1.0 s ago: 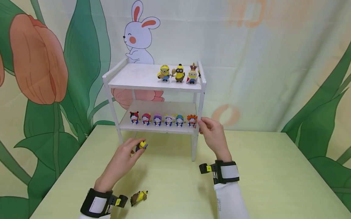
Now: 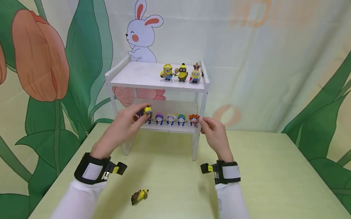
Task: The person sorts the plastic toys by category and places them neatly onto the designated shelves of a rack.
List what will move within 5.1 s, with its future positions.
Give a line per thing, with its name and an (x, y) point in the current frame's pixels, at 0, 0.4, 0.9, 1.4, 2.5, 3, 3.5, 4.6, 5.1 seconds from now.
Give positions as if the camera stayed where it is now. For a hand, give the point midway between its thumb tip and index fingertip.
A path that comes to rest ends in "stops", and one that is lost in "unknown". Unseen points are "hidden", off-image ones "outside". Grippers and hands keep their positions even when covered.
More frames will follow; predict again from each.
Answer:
minion figure in purple cape: (146, 113) (148, 88) (147, 67) (149, 68) (153, 71) stops
left hand: (149, 111) (149, 88) (147, 70) (150, 66) (153, 71) (153, 72) (152, 71) (140, 69) (133, 96)

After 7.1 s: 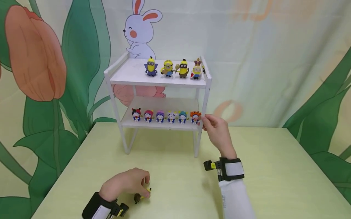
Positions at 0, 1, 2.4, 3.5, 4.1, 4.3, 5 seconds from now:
minion figure in brown outfit: (141, 196) (145, 193) (144, 172) (136, 116) (131, 88) (130, 78) (130, 67)
left hand: (148, 181) (148, 183) (147, 163) (139, 114) (134, 88) (132, 80) (132, 68)

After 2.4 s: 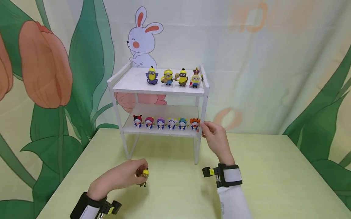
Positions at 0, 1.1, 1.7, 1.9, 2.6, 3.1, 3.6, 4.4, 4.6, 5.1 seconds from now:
minion figure in brown outfit: (144, 177) (136, 122) (133, 95) (132, 86) (132, 75) (135, 75) stops
left hand: (147, 168) (140, 120) (136, 95) (134, 87) (135, 77) (138, 76) (138, 77) (139, 77) (140, 76) (141, 71)

